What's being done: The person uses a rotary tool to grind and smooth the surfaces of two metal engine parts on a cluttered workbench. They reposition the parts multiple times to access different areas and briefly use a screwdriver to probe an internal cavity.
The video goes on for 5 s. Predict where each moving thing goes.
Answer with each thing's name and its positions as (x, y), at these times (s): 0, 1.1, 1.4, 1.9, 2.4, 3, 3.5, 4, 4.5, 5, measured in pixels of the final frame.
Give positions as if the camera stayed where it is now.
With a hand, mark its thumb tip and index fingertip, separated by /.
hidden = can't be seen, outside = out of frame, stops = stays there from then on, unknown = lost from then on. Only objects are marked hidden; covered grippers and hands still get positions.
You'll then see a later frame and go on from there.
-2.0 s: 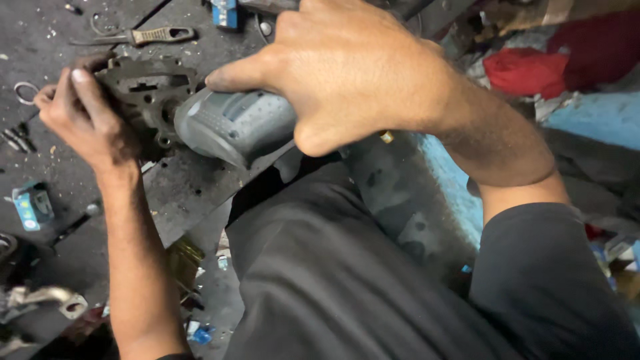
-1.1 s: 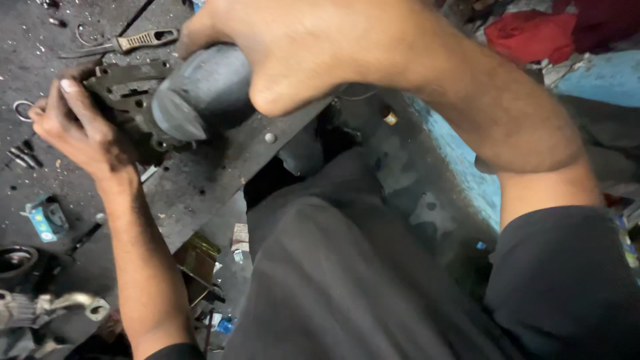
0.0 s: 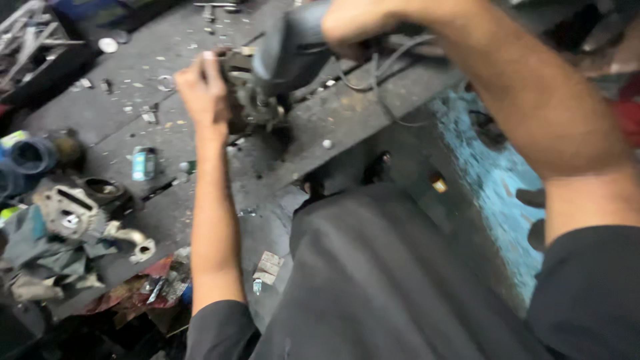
grey corded electric drill: (298, 48) (329, 68) (276, 8) (301, 113) (325, 46) (248, 129) (334, 77) (230, 80) (350, 119) (412, 66)
small metal cylinder head without pipe: (250, 92) (252, 75) (245, 78) (247, 74) (251, 78) (253, 84) (255, 89) (264, 111) (259, 82) (235, 86)
left hand: (209, 54)/(218, 50) (205, 47)/(202, 20) (200, 47)/(204, 27) (197, 45)/(208, 35) (202, 42)/(212, 34) (204, 53)/(223, 59) (205, 56)/(225, 55) (201, 54)/(217, 65) (211, 44)/(220, 54) (184, 61)/(191, 59)
right hand: (347, 46)/(318, 35) (391, 76)/(332, 37) outside (357, 147)/(292, 80) (394, 51)/(330, 20) (272, 112)/(262, 82) (401, 89)/(344, 52) (272, 62)/(266, 40) (397, 143)/(350, 87) (448, 113)/(438, 72)

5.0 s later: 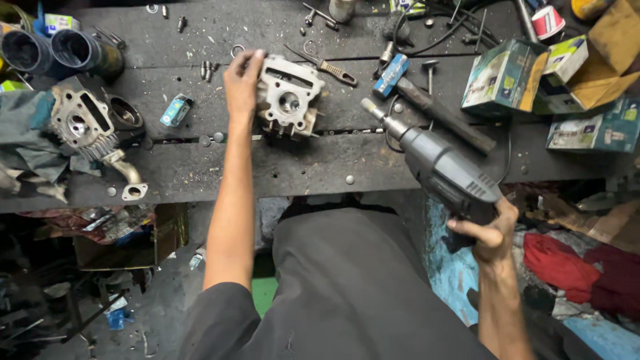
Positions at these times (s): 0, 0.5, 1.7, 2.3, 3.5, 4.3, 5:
grey corded electric drill: (445, 172) (390, 159) (353, 124) (358, 130) (440, 149) (388, 138) (395, 149)
small metal cylinder head without pipe: (289, 97) (284, 107) (288, 88) (286, 92) (271, 80) (279, 97) (283, 96)
left hand: (261, 54)/(266, 54) (245, 89)/(250, 76) (232, 44)/(286, 37) (226, 43)/(274, 30) (274, 121)/(265, 45) (280, 39)/(298, 46) (287, 41)/(298, 52)
right hand: (454, 225)/(461, 188) (409, 205)/(410, 168) (397, 154)/(369, 95) (398, 164)/(374, 101) (452, 206)/(454, 177) (415, 179)/(411, 157) (411, 192)/(406, 168)

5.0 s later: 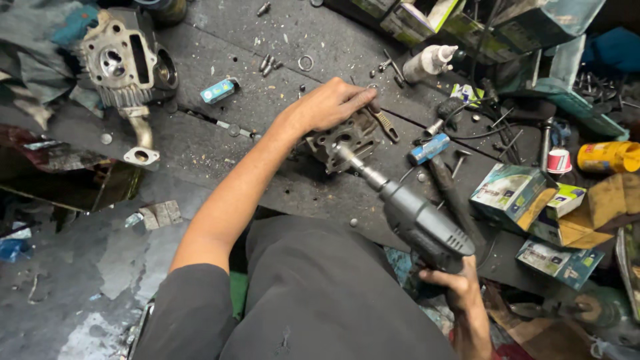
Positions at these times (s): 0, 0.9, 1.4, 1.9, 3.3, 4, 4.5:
grey corded electric drill: (422, 225) (412, 227) stops
right hand: (425, 273)/(425, 245) (412, 272)/(431, 232) (418, 272)/(430, 220) (415, 269)/(428, 219) (416, 273)/(420, 251) (414, 272)/(416, 253) (410, 270)/(411, 252)

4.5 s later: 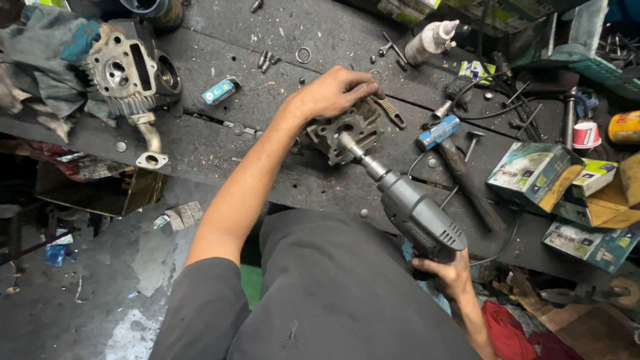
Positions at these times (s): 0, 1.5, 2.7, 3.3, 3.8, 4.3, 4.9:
grey corded electric drill: (420, 215) (424, 210) (458, 219) (428, 233) (390, 241) (381, 250) (381, 251)
small metal cylinder head without pipe: (343, 130) (344, 130) (337, 156) (348, 146) (340, 153) (345, 149) (344, 142)
left hand: (376, 88)/(379, 91) (376, 79)/(376, 79) (330, 138)/(312, 116) (360, 135)/(340, 112) (365, 136)/(362, 107) (369, 132)/(365, 103) (367, 126)/(368, 85)
right hand: (419, 261)/(420, 242) (426, 258)/(427, 235) (458, 283)/(453, 250) (439, 291)/(439, 250) (395, 287)/(415, 242) (385, 289)/(408, 247) (380, 295)/(402, 248)

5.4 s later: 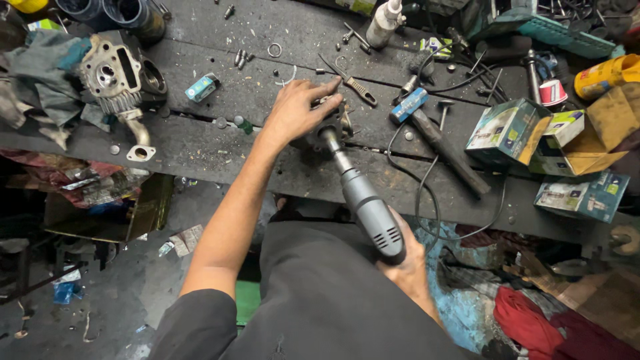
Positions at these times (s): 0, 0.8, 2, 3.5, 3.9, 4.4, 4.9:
grey corded electric drill: (372, 214) (372, 212) (376, 217) (384, 219) (376, 210) (363, 206) (374, 197)
right hand: (379, 259)/(388, 207) (384, 256)/(392, 204) (384, 263)/(390, 209) (395, 263)/(409, 217) (393, 255)/(400, 203) (385, 258)/(387, 190) (399, 245)/(396, 181)

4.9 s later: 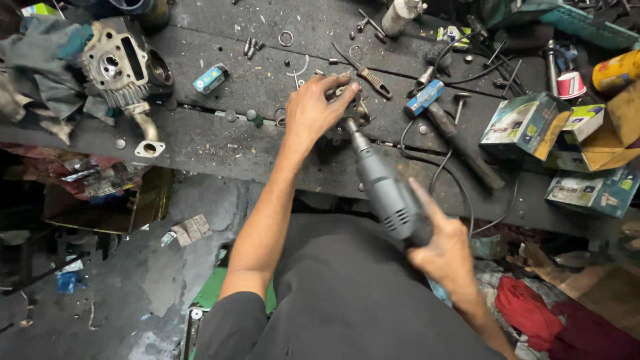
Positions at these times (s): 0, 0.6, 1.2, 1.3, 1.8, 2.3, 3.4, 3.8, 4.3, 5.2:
grey corded electric drill: (390, 196) (411, 207) (402, 205) (402, 205) (403, 204) (413, 218) (411, 206) (416, 213) (399, 203) (427, 215)
left hand: (357, 89)/(346, 77) (357, 107)/(356, 93) (364, 105)/(360, 87) (364, 104)/(359, 87) (354, 95)/(357, 91) (362, 103)/(357, 91) (344, 71)/(353, 81) (351, 82)/(347, 85) (349, 85)/(345, 85) (347, 78)/(348, 80)
right hand: (415, 246)/(414, 180) (434, 258)/(434, 202) (421, 249)/(420, 193) (422, 250)/(419, 192) (423, 250)/(421, 194) (430, 269)/(435, 213) (427, 257)/(433, 204) (432, 266)/(425, 227) (418, 252)/(418, 193) (445, 265)/(439, 230)

